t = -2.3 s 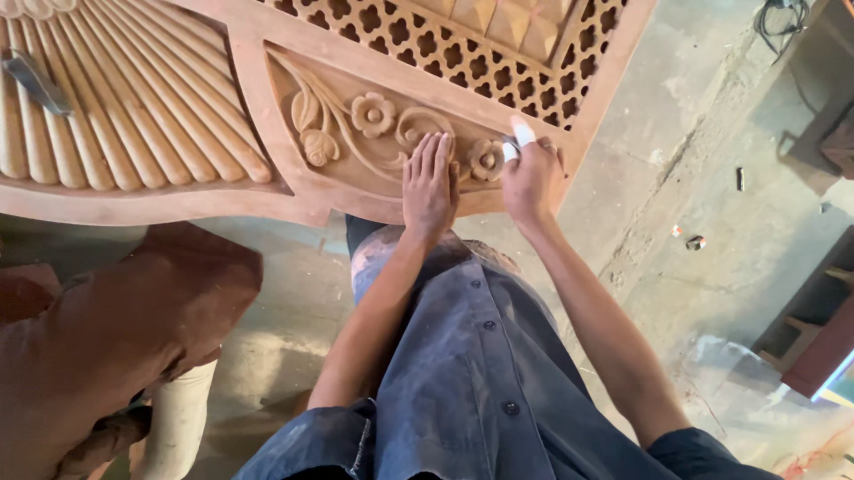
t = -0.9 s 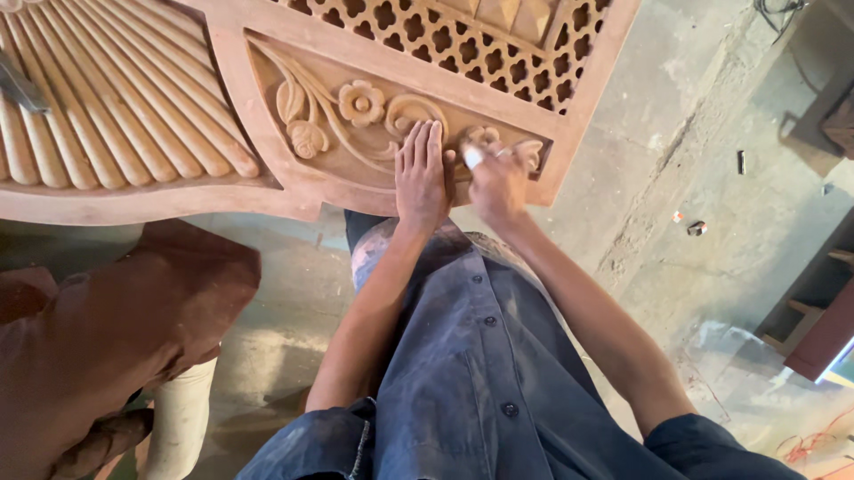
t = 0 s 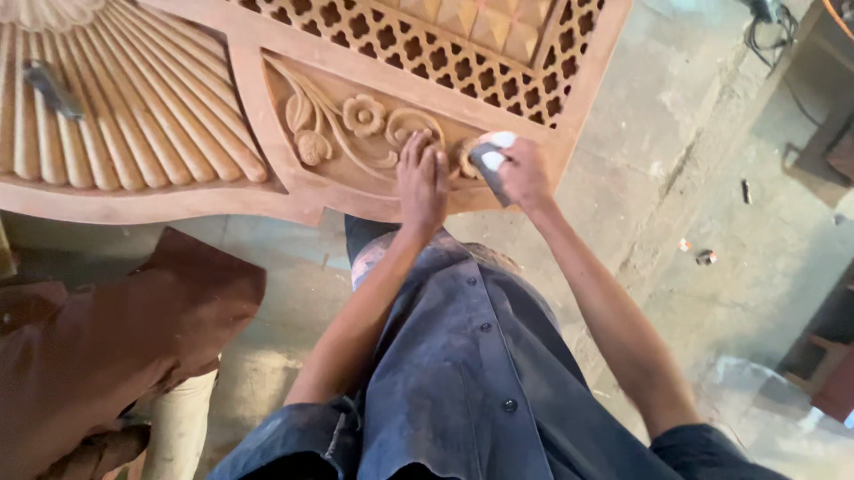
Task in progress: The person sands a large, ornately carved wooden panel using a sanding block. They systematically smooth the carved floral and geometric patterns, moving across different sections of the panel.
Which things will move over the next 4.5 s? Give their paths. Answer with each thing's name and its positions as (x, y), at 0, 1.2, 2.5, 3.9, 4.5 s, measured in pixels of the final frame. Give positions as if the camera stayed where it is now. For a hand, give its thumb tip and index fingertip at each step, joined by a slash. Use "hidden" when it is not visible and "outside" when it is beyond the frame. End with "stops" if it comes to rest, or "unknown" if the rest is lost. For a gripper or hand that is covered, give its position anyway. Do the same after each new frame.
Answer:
small folded piece of gray sandpaper: (490, 171) (474, 145) (478, 154) (452, 178) (484, 158)
left hand: (447, 160)/(441, 148) (466, 159)/(470, 140) (473, 162)/(467, 155) (465, 171)/(452, 162) (481, 156)/(470, 153)
right hand: (491, 166)/(479, 146) (500, 179)/(517, 138) (494, 177)/(517, 140) (505, 177)/(524, 144) (504, 177)/(524, 142)

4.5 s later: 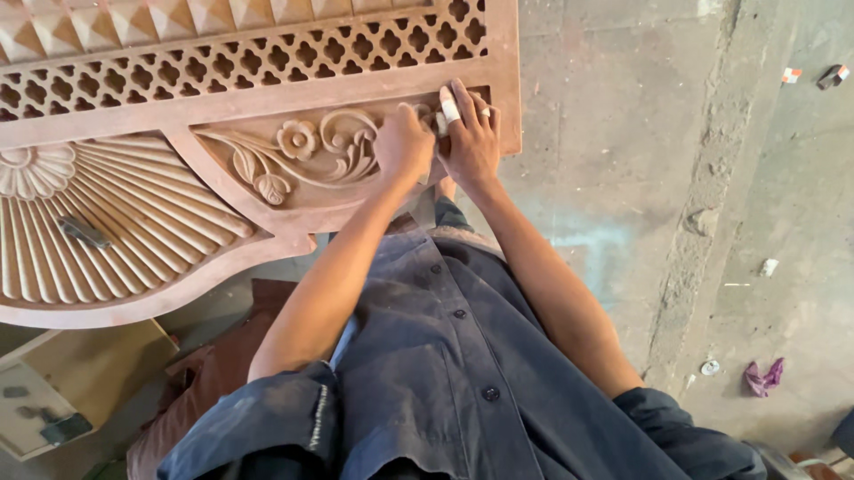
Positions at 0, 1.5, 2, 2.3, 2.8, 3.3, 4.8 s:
small folded piece of gray sandpaper: (426, 117) (406, 99) (418, 93) (425, 90) (437, 84) (444, 122) (431, 123)
left hand: (420, 118)/(410, 119) (415, 104)/(400, 99) (381, 115)/(375, 96) (439, 113)/(445, 90) (437, 91)/(421, 93) (434, 103)/(453, 129) (395, 134)/(372, 103)
right hand: (448, 129)/(445, 85) (454, 129)/(451, 80) (454, 123)/(461, 78) (473, 122)/(493, 78) (470, 121)/(497, 73) (446, 144)/(449, 101) (442, 147)/(438, 107)

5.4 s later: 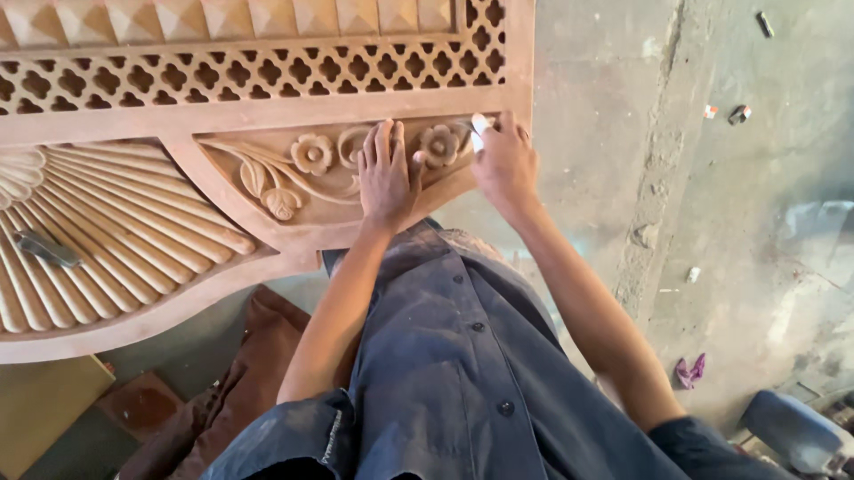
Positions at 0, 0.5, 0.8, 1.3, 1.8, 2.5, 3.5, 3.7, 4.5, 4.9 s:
small folded piece of gray sandpaper: (480, 132) (493, 125) (466, 142) (490, 129) (476, 145) (484, 142) (415, 129) (371, 135) (357, 129) (389, 181)
left hand: (420, 156)/(398, 125) (424, 159)/(399, 129) (430, 160)/(406, 133) (429, 158)/(405, 131) (431, 159)/(405, 131) (423, 154)/(399, 132) (325, 175)/(312, 149) (331, 170)/(321, 141) (328, 177)/(317, 143) (328, 178)/(315, 144)
right hand: (487, 153)/(478, 132) (490, 150)/(487, 136) (483, 155)/(487, 145) (484, 154)/(489, 141) (482, 166)/(479, 155) (486, 152)/(472, 137) (410, 134)/(419, 126) (390, 157)/(386, 136) (371, 155)/(375, 139) (389, 211)/(394, 180)

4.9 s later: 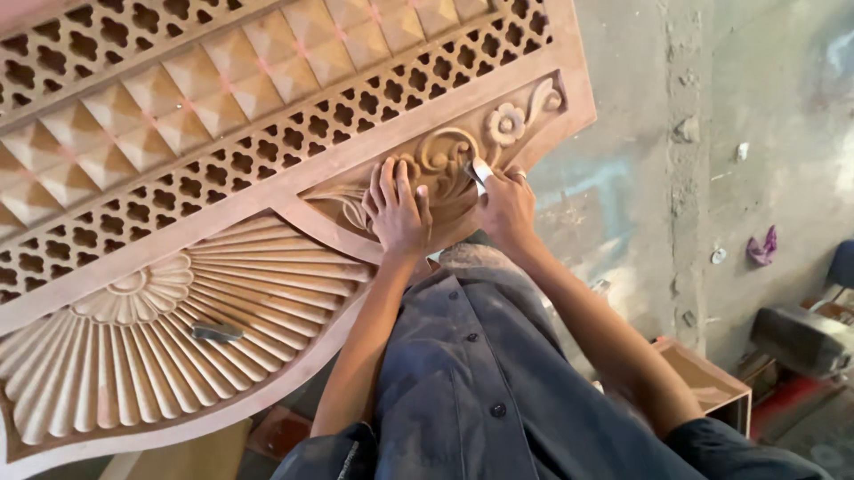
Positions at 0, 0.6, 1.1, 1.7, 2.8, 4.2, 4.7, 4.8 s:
small folded piece of gray sandpaper: (474, 172) (476, 149) (469, 155) (477, 163) (466, 183) (483, 174) (488, 177) (494, 162)
right hand: (483, 200)/(478, 170) (479, 174)/(478, 140) (485, 188)/(476, 152) (481, 203)/(488, 161) (469, 209)/(472, 195) (489, 184)/(486, 175) (493, 192)/(486, 191) (492, 184)/(490, 186)

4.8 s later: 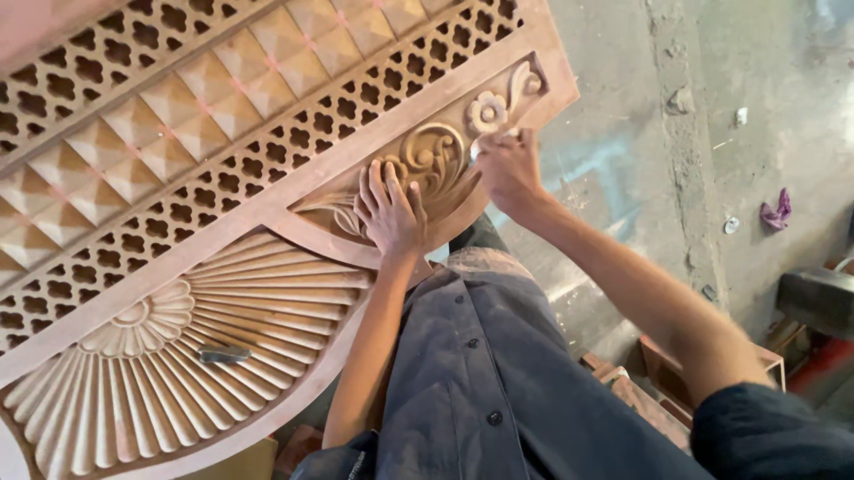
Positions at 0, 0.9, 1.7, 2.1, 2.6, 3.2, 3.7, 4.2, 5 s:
small folded piece of gray sandpaper: (480, 151) hidden (475, 208) (470, 210) (480, 186) (477, 165) (505, 168) (499, 162) (493, 182)
left hand: (412, 183)/(386, 162) (384, 207)/(372, 184) (461, 224)/(449, 211) (476, 222)/(448, 202) (498, 201)/(461, 185) (482, 179)/(466, 178) (479, 185)/(473, 180) (476, 175)/(471, 160) (468, 198)/(464, 190)
right hand: (481, 173)/(479, 175) (467, 188)/(469, 187) (475, 202)/(467, 198) (488, 216)/(475, 192) (496, 189)/(481, 179) (491, 164)/(477, 163) (515, 134)/(508, 126) (506, 129)/(494, 118) (501, 145)/(492, 124)

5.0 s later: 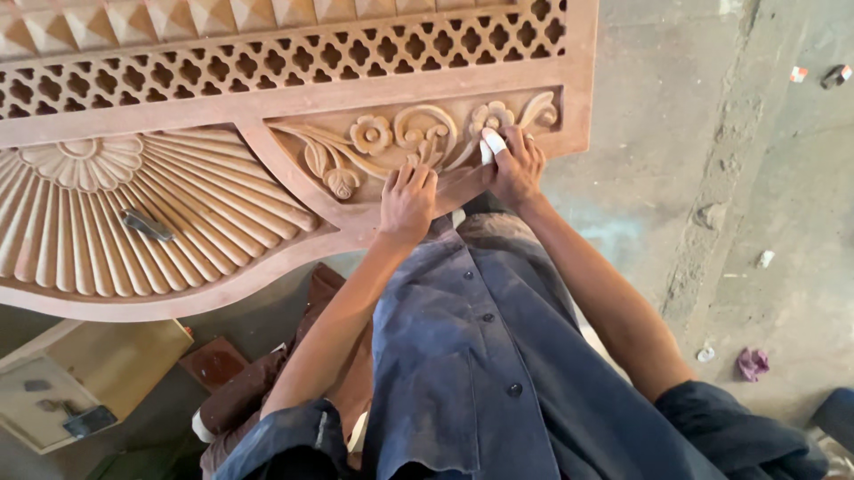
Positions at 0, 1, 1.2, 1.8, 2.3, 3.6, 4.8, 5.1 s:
small folded piece of gray sandpaper: (460, 185) (465, 180) (468, 181) (456, 187) (480, 175) hidden (451, 144) (445, 115)
left hand: (429, 189)/(429, 180) (435, 189)/(441, 172) (444, 179)/(453, 156) (419, 198)/(429, 176) (458, 149)/(456, 132) (463, 172)/(446, 153) (438, 135)/(450, 129) (390, 130)/(382, 125)
right hand: (486, 155)/(483, 130) (485, 156)/(481, 129) (482, 155)/(478, 128) (485, 161)/(480, 134) (494, 161)/(479, 127) (498, 152)/(484, 124) (460, 148)/(446, 132) (448, 119)/(436, 102)

